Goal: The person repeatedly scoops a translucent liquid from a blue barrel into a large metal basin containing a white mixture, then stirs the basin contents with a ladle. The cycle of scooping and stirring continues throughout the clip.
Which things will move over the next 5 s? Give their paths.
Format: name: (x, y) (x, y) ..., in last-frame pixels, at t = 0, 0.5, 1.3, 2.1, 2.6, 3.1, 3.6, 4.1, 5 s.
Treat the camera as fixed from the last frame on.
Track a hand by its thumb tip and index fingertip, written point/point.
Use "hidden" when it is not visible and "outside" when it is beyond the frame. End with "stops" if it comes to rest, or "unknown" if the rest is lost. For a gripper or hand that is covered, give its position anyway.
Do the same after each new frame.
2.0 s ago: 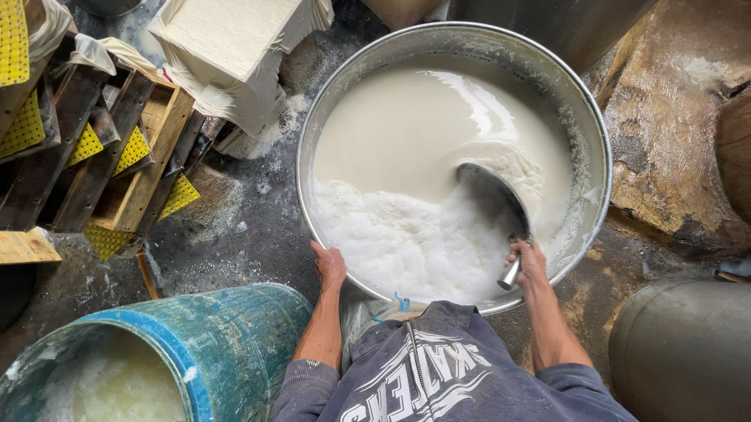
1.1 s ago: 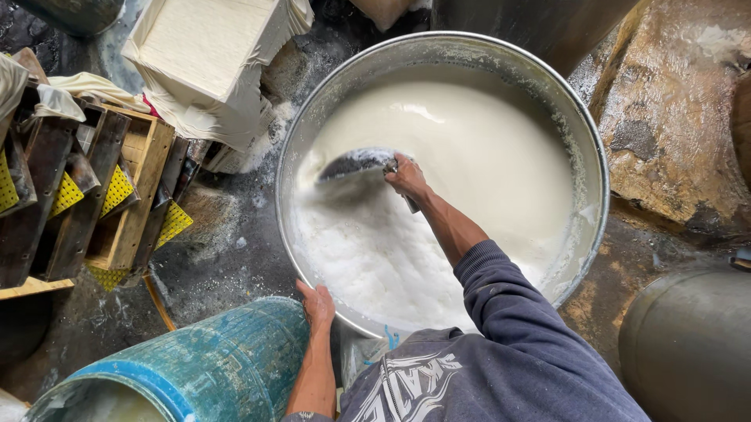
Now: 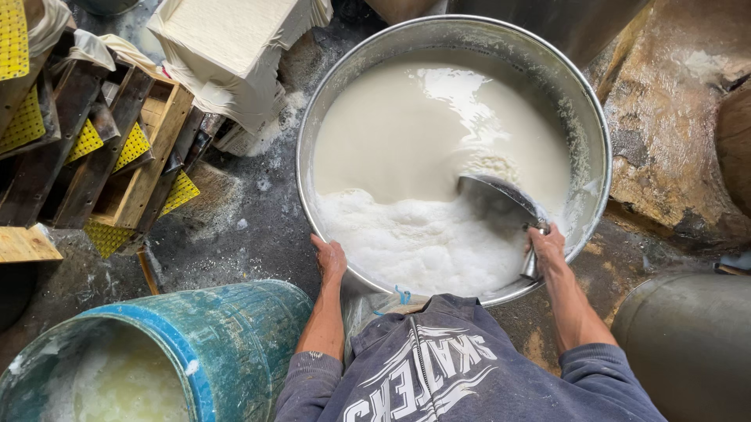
wide metal ladle with short handle: (507, 202) (456, 162) (412, 151) (506, 197) (445, 146) (380, 123) (422, 175) (471, 213) (105, 347)
left hand: (333, 242)/(309, 234) (333, 246)/(311, 236) (332, 247)/(307, 237) (335, 237)/(311, 231) (335, 241)/(312, 234) (335, 244)/(312, 238) (335, 236)/(312, 230) (276, 260)/(264, 250) outside
right hand: (526, 233)/(537, 224) (468, 197)/(471, 192) (431, 163)/(436, 143) (523, 239)/(535, 230) (460, 184)/(460, 187) (404, 139)/(407, 125) (443, 181)/(448, 172) (490, 214)/(501, 208) (193, 367)/(203, 367)

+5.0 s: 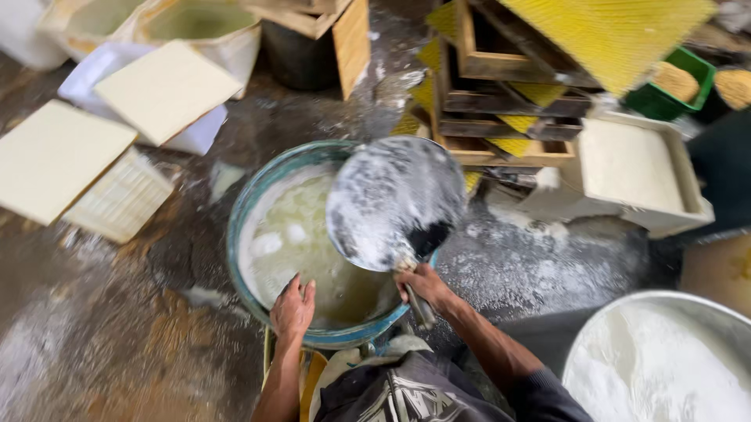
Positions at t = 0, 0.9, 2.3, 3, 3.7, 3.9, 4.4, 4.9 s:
wide metal ladle with short handle: (397, 205) (330, 235) (598, 384) outside outside outside (360, 189) (345, 186)
left hand: (311, 285)/(298, 277) (301, 285)/(292, 277) (505, 361)/(500, 331) (518, 387)/(509, 343) (451, 287)/(444, 261) (348, 257)/(335, 238) (309, 269)/(295, 266) (300, 265)/(288, 261)
right hand: (399, 278)/(400, 287) (344, 268)/(347, 275) outside outside outside outside (383, 256)/(387, 265) (373, 209)/(376, 201)

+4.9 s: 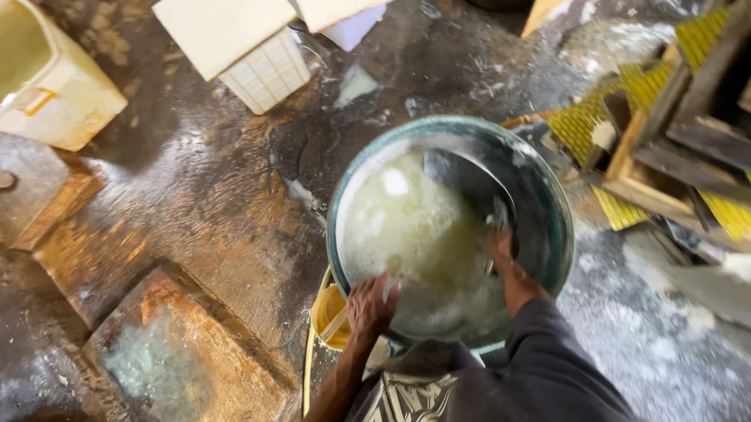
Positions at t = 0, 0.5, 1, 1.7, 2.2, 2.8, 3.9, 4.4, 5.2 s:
wide metal ladle with short handle: (472, 193) (428, 215) (500, 257) outside outside outside outside outside outside
left hand: (396, 286)/(386, 271) (395, 284)/(385, 270) (387, 281)/(386, 269) outside/(536, 401) outside outside outside outside outside
right hand: (488, 235)/(496, 227) (428, 263)/(424, 270) (500, 329)/(496, 337) outside outside outside outside outside outside

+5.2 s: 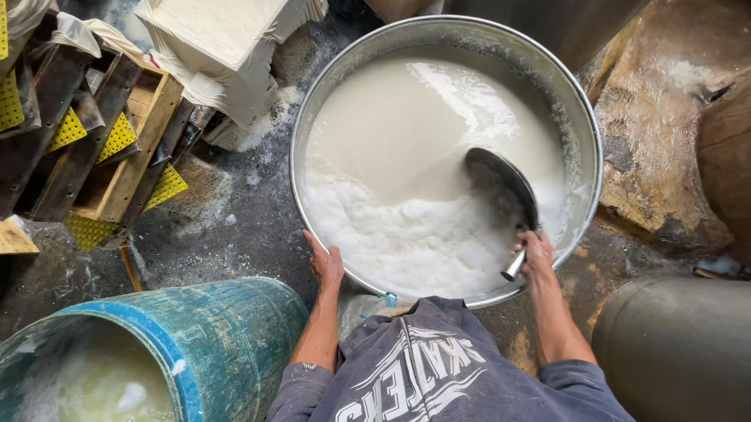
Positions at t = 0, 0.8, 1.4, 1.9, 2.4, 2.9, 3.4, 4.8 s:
wide metal ladle with short handle: (505, 190) (392, 101) (430, 163) (508, 198) (464, 163) (381, 103) (425, 159) (423, 131)
right hand: (521, 233)/(529, 227) (415, 128)/(421, 121) (455, 177)/(462, 159) (533, 231)/(541, 227) (470, 207)/(472, 206) (408, 131)/(413, 126) (448, 174)/(454, 155) (440, 170)/(444, 166)

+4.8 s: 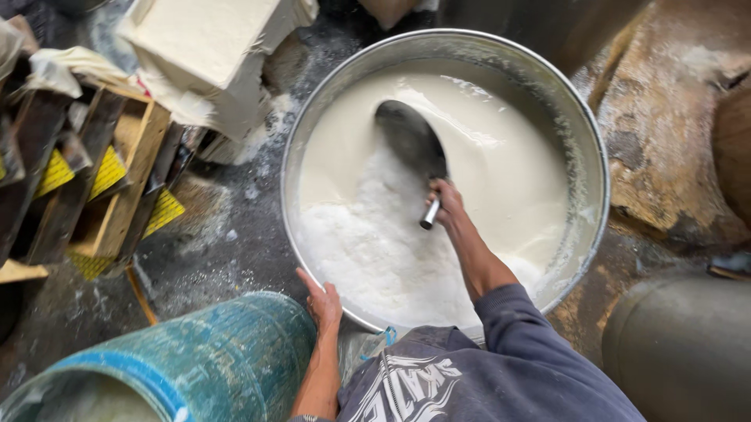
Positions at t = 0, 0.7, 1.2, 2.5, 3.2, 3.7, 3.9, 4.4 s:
wide metal ladle with short handle: (413, 143) (395, 174) (480, 207) (361, 156) (421, 231) (358, 221) (268, 216) outside
left hand: (328, 283)/(295, 270) (325, 280)/(291, 266) (329, 271)/(296, 259) (328, 279)/(294, 268) (321, 277)/(291, 264) outside outside outside
right hand: (433, 183)/(437, 178) (421, 185)/(424, 163) (507, 233)/(512, 222) (391, 168)/(394, 152) (440, 240)/(445, 233) (419, 265)/(413, 245) (301, 273)/(307, 270) outside/(162, 419)

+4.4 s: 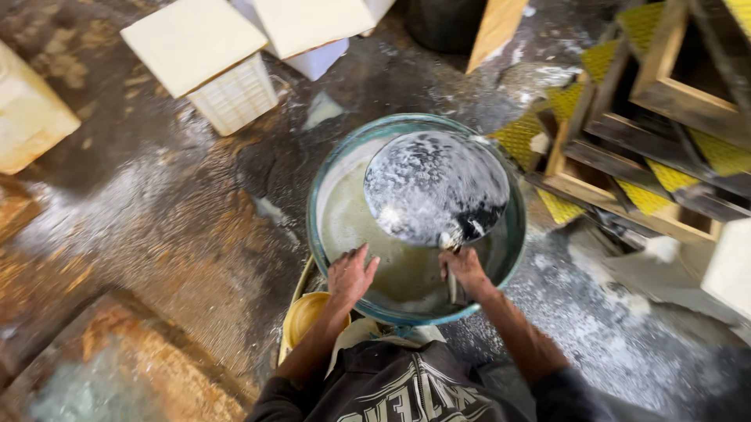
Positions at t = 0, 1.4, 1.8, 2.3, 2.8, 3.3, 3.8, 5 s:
wide metal ladle with short handle: (437, 190) (461, 214) (559, 326) outside outside outside outside (423, 183)
left hand: (377, 259)/(365, 244) (375, 246)/(371, 239) (424, 258)/(421, 242) outside/(578, 419) outside outside (427, 250)/(423, 228) (379, 238)/(370, 226)
right hand: (444, 252)/(444, 260) (484, 275)/(480, 285) (543, 402)/(538, 411) outside outside outside outside (426, 226)/(432, 229)

